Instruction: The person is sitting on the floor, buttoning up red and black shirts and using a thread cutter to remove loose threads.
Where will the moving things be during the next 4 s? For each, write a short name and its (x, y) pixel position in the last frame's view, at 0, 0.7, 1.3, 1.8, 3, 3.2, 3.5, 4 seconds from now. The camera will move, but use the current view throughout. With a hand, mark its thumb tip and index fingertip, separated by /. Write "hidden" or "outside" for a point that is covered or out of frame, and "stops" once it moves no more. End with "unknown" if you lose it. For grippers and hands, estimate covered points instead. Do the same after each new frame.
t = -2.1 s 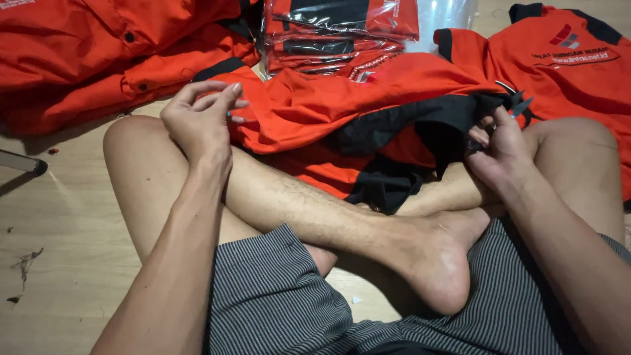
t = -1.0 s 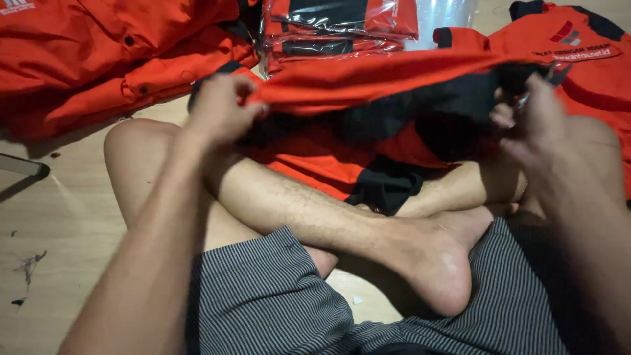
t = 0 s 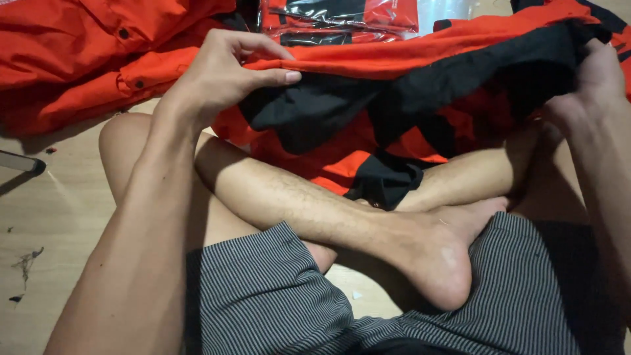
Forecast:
red and black shirt: (394, 94) (383, 80) (370, 81) (364, 66) (360, 66) stops
thread cutter snips: hidden hidden (423, 107) (394, 134) (427, 98) (435, 105) (449, 109) (434, 107)
left hand: (292, 78)/(291, 65) (261, 57)/(266, 56) (291, 138)/(279, 132) (283, 5)/(266, 3) (352, 155)/(369, 121) (349, 155)/(365, 127) (338, 147)/(349, 124) (334, 148)/(346, 130)

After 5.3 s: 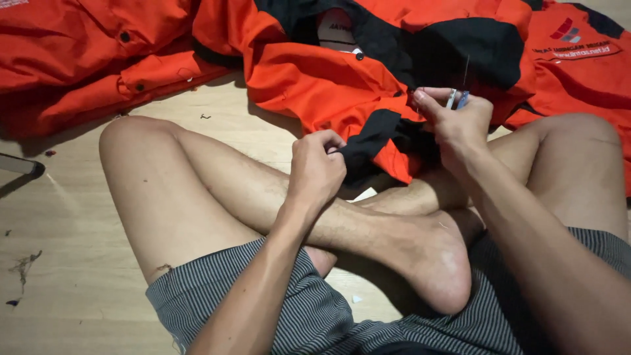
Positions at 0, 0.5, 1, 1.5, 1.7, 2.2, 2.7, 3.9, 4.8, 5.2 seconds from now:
thread cutter snips: (460, 91) (439, 106) (442, 95) (431, 95) (420, 99) (476, 53) (334, 44) (372, 143) (417, 113) (412, 120)
left hand: (331, 155)/(349, 150) (338, 134)/(346, 113) (350, 126)/(354, 122) (380, 144)/(382, 94) (374, 141)/(377, 110) (365, 139)/(366, 136) (364, 146)/(365, 146) (356, 122)/(353, 126) (299, 114)/(305, 114) (270, 122)/(270, 126)
right hand: (416, 94)/(424, 89) (407, 125)/(410, 122) (409, 108)/(410, 111) (397, 114)/(401, 111) (391, 123)/(398, 119) (428, 58)/(440, 84) (306, 60)/(306, 47) (380, 157)/(376, 140) (424, 123)/(404, 130) (420, 126)/(399, 134)

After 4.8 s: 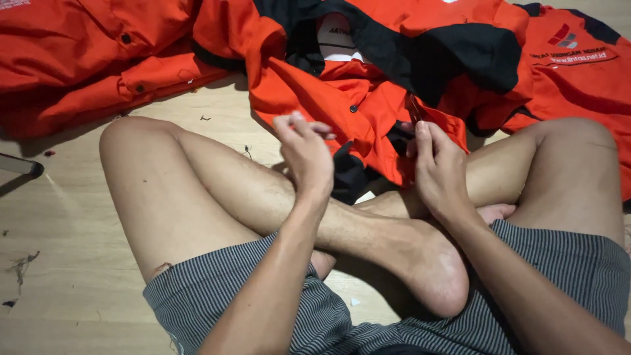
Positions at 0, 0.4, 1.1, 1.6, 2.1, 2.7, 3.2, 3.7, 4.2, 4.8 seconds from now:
thread cutter snips: (415, 116) (410, 123) (406, 124) (407, 125) (403, 123) (402, 125) (433, 132) (436, 110) (409, 91) (425, 120)
left hand: (299, 116)/(305, 116) (269, 124)/(269, 128) (263, 121)/(264, 129) (244, 117)/(245, 124) (282, 125)/(279, 124) (234, 118)/(244, 123) (379, 153)/(359, 120) (284, 117)/(281, 99) (381, 143)/(346, 97) (313, 105)/(306, 93)
right hand: (423, 126)/(402, 133) (418, 130)/(397, 137) (415, 127)/(397, 146) (415, 129)/(395, 142) (411, 127)/(394, 146) (407, 130)/(394, 153) (427, 139)/(423, 126) (428, 122)/(432, 124) (378, 88)/(389, 67) (400, 142)/(402, 120)

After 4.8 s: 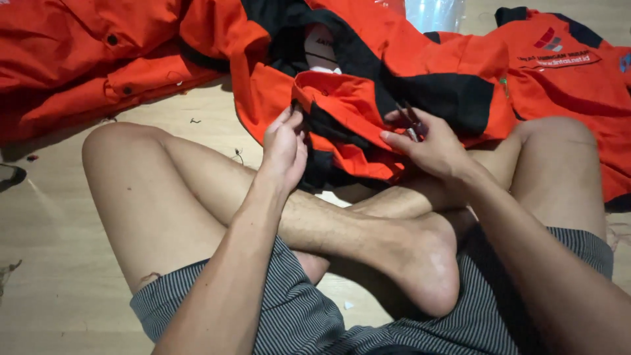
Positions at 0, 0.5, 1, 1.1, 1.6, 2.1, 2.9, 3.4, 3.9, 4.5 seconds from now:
thread cutter snips: (411, 122) (449, 39) (423, 72) (423, 87) (416, 114) (437, 124) (407, 135) (406, 109) (394, 110) (430, 112)
left hand: (301, 109)/(295, 97) (318, 102)/(333, 104) (331, 135)/(339, 137) (320, 120)/(332, 128) (373, 167)/(367, 131) (321, 116)/(316, 128) (331, 161)/(323, 109) (333, 121)/(323, 110) (342, 133)/(340, 117) (334, 130)/(331, 118)
right hand: (387, 144)/(389, 123) (427, 48)/(433, 46) (415, 81)/(420, 85) (409, 96)/(411, 99) (394, 125)/(403, 99) (426, 118)/(415, 123) (372, 139)/(375, 133) (373, 109)/(373, 102) (360, 117)/(364, 110) (395, 101)/(394, 112)

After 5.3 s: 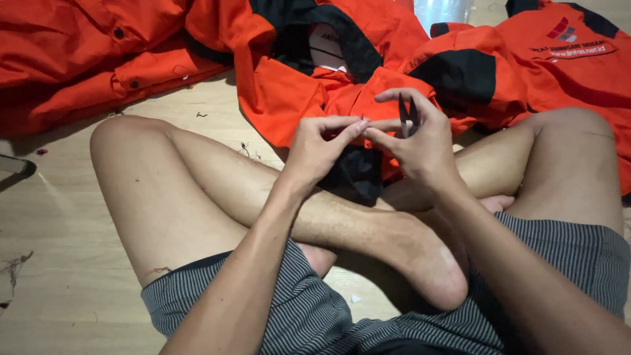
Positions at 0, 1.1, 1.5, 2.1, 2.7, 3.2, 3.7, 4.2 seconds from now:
thread cutter snips: (408, 117) (430, 132) (430, 128) (385, 148) (399, 144) (452, 130) (422, 135) (419, 133)
left hand: (367, 126)/(366, 117) (266, 88)/(275, 86) (173, 79)/(164, 65) (350, 135)/(337, 150) (337, 121)/(339, 133) (336, 124)/(339, 132) (360, 139)/(364, 129) (351, 123)/(352, 109)
right hand: (369, 133)/(379, 95) (391, 131)/(396, 121) (403, 132)/(399, 120) (362, 161)/(361, 146) (360, 146)/(364, 127) (427, 108)/(427, 116) (377, 139)/(382, 129) (376, 135)/(381, 130)

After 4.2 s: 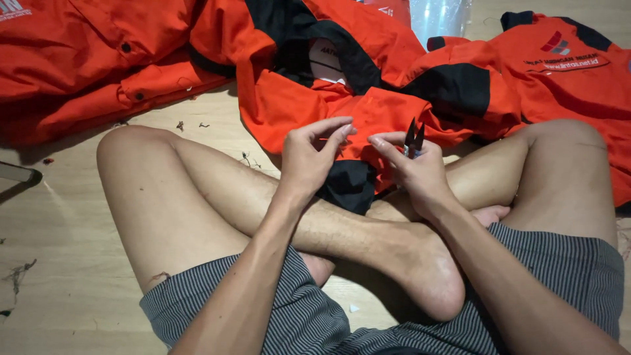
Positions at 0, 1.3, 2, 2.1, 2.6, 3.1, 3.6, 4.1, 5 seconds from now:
thread cutter snips: (413, 140) (408, 141) (430, 137) (416, 140) (439, 74) (451, 68) (475, 80) (481, 80) (452, 97)
left hand: (347, 131)/(348, 117) (358, 149)/(369, 140) (336, 134)/(294, 124) (339, 152)/(314, 130) (309, 102)/(274, 81) (335, 180)/(319, 182) (320, 134)/(314, 79) (308, 80)/(288, 51) (314, 99)/(300, 78)
right hand: (371, 142)/(376, 137) (368, 148)/(372, 144) (398, 142)/(403, 137) (380, 146)/(397, 140) (415, 75)/(413, 98) (432, 71)/(428, 86) (457, 69)/(459, 76) (459, 79)/(462, 86) (430, 98)/(442, 91)

